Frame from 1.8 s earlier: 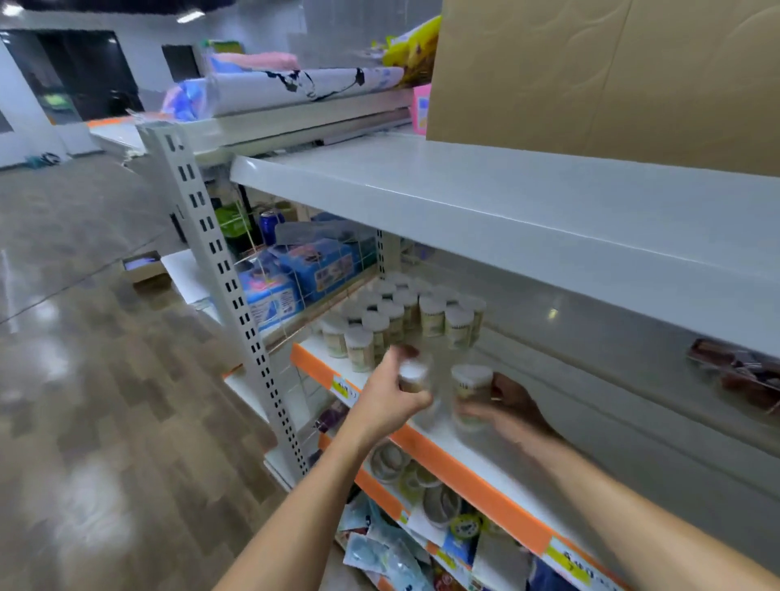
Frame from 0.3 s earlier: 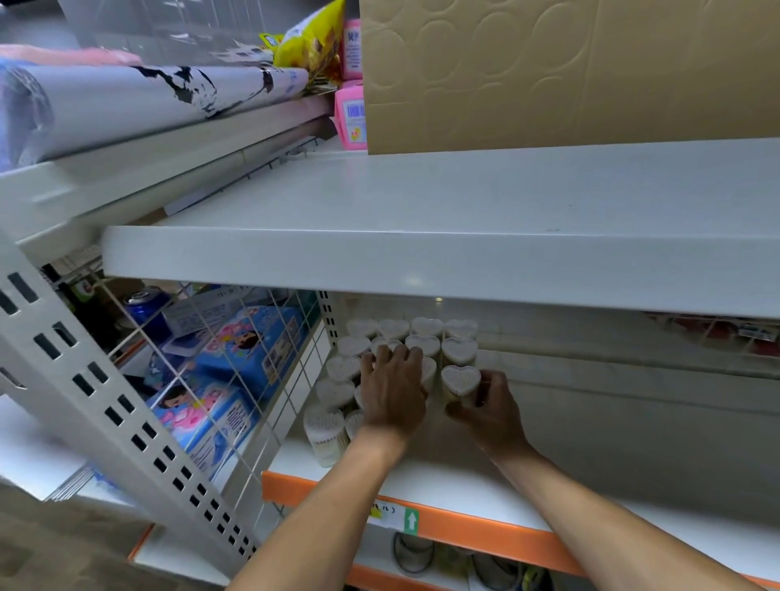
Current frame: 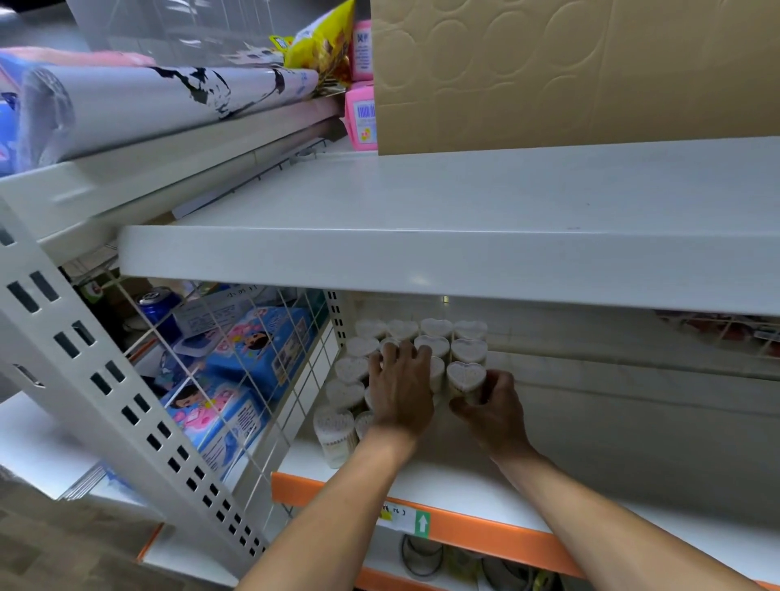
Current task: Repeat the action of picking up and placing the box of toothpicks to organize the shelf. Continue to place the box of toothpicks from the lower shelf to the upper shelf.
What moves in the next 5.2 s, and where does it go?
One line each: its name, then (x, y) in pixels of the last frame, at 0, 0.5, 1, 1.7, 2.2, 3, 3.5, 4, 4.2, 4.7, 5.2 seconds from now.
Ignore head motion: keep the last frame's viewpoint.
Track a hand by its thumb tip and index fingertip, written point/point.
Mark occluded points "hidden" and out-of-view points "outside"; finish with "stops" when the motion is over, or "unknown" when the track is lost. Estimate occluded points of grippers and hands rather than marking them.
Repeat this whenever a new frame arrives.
heart-shaped toothpick box: (466, 383) (464, 380) (476, 385) (494, 392) hidden hidden hidden hidden hidden hidden hidden
left hand: (420, 383)/(423, 355) (441, 383)/(428, 350) (511, 385)/(516, 369) outside outside outside outside outside outside outside outside
right hand: (453, 403)/(476, 381) (447, 397)/(476, 378) (519, 412)/(551, 386) outside outside outside outside unknown

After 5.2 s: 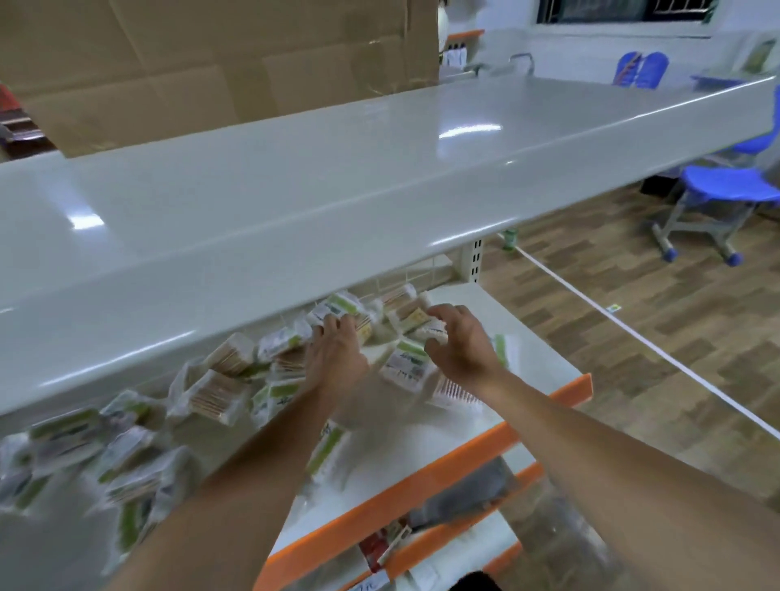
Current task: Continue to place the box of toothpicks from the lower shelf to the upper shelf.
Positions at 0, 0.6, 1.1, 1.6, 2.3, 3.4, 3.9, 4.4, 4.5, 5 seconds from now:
heart-shaped toothpick box: (362, 327) (358, 337) (331, 336) (354, 356) (343, 385) outside outside hidden hidden hidden
heart-shaped toothpick box: (409, 316) (409, 316) (407, 320) (421, 332) (400, 353) outside outside outside outside hidden
left hand: (356, 354)/(351, 324) (367, 350)/(339, 328) (333, 341)/(336, 343) (350, 357)/(362, 357) (357, 376)/(347, 373) outside outside unknown
right hand: (434, 344)/(430, 313) (427, 318)/(433, 280) (403, 310)/(411, 299) (413, 311)/(405, 327) (386, 349)/(378, 344) outside/(1, 590) outside outside outside unknown

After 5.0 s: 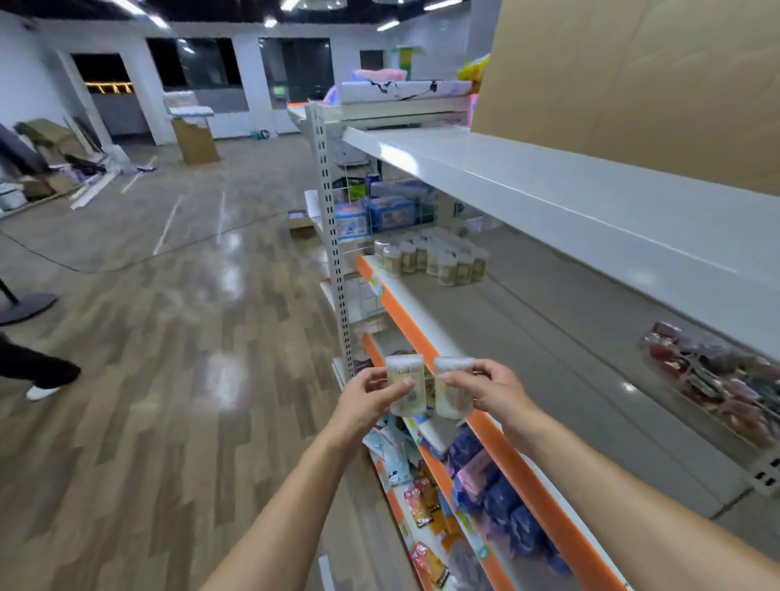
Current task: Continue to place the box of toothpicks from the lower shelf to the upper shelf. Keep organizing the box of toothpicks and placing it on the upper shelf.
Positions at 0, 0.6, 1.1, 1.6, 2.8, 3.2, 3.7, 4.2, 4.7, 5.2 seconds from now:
heart-shaped toothpick box: (406, 384) (367, 311) (371, 286) (404, 274) (425, 264) (422, 262) (420, 262) (420, 262) hidden hidden
heart-shaped toothpick box: (453, 386) (395, 315) (406, 286) (422, 275) (426, 268) (430, 270) (431, 270) (431, 270) hidden hidden
left hand: (413, 379)/(402, 372) (368, 307)/(360, 304) (371, 285)/(366, 275) (396, 274)/(399, 259) (417, 255)/(425, 247) (407, 266)/(414, 255) (412, 275)/(419, 280) (470, 334)/(480, 339) (527, 453)/(541, 467) outside
right hand: (443, 378)/(452, 371) (389, 310)/(402, 306) (402, 285)/(417, 280) (418, 279)/(428, 273) (419, 283)/(430, 273) (420, 282)/(437, 277) (435, 304)/(454, 298) (480, 370)/(498, 366) (530, 485)/(556, 494) outside

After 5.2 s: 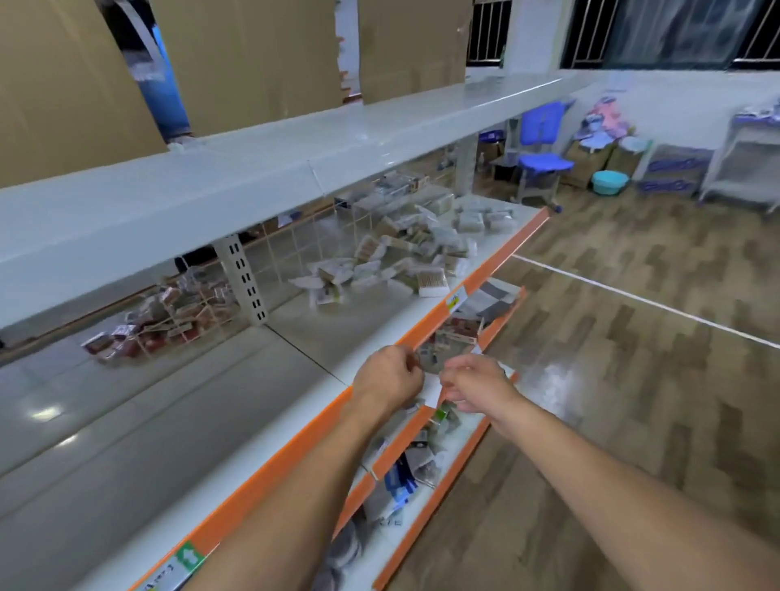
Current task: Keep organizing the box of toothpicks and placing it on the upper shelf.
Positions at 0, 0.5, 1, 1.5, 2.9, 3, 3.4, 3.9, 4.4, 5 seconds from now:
left hand: (414, 368)/(417, 368) (478, 290)/(478, 291) (496, 247)/(495, 249) (513, 225)/(507, 225) (463, 199)/(455, 199) (461, 200)/(453, 200) (454, 204)/(452, 206) (460, 211)/(456, 214) (461, 212)/(455, 214) (433, 223)/(426, 222)
right hand: (441, 374)/(443, 366) (488, 299)/(486, 297) (517, 259)/(515, 253) (529, 224)/(525, 220) (466, 200)/(458, 198) (464, 199)/(456, 197) (458, 207)/(442, 190) (450, 208)/(446, 203) (457, 190)/(448, 188) (454, 189)/(447, 201)

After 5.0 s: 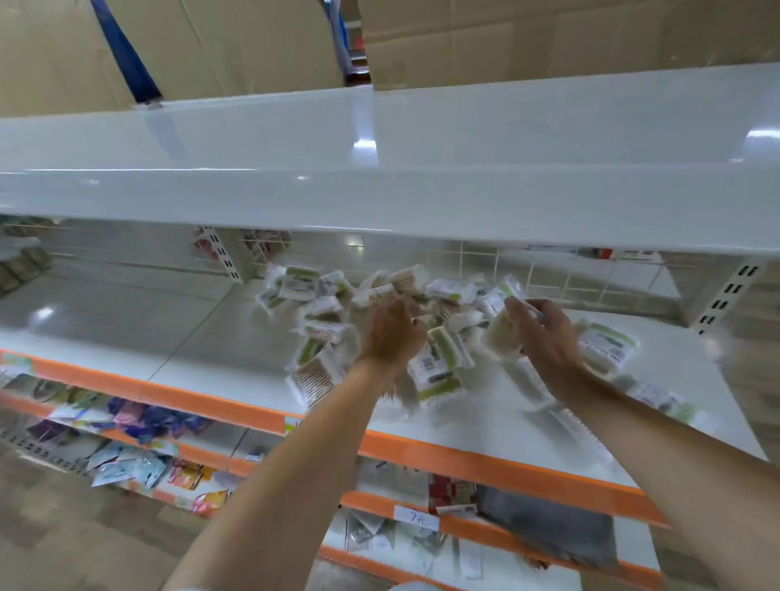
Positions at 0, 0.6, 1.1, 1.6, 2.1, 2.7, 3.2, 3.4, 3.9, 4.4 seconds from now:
heart-shaped toothpick box: (408, 280) (404, 280) (399, 279) (383, 293) (317, 303) (180, 356) outside outside outside outside
heart-shaped toothpick box: (507, 329) (475, 315) (463, 310) (431, 304) (366, 313) (234, 348) (84, 374) (23, 384) outside outside
left hand: (413, 319)/(420, 311) (414, 296)/(409, 272) (404, 261)/(403, 267) (390, 277)/(405, 285) (319, 291)/(324, 299) (171, 345)/(177, 343) outside outside outside outside
right hand: (511, 297)/(513, 307) (472, 294)/(491, 291) (455, 290)/(473, 289) (419, 284)/(440, 282) (353, 295)/(358, 301) (202, 332)/(221, 333) (50, 369)/(74, 363) outside/(21, 372) outside outside

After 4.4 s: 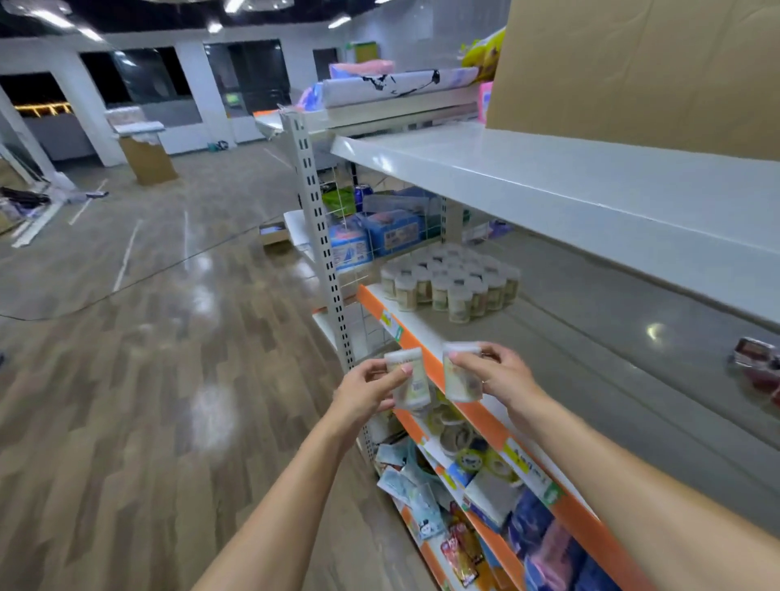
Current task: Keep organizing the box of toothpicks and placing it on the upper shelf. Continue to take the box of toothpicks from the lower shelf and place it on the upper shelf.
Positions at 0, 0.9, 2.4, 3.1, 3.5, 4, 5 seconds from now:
heart-shaped toothpick box: (408, 378) (411, 310) (432, 308) (426, 300) (424, 302) (424, 302) hidden
heart-shaped toothpick box: (463, 370) (431, 316) (441, 312) (443, 314) (443, 314) (443, 314) hidden
left hand: (410, 367)/(402, 368) (401, 305)/(406, 280) (411, 304)/(417, 286) (402, 307)/(418, 289) (428, 341)/(440, 344) (543, 427)/(567, 433) outside
right hand: (451, 356)/(461, 356) (423, 308)/(438, 305) (426, 317)/(448, 311) (429, 328)/(462, 315) (464, 367)/(483, 353) (577, 464)/(586, 459) outside

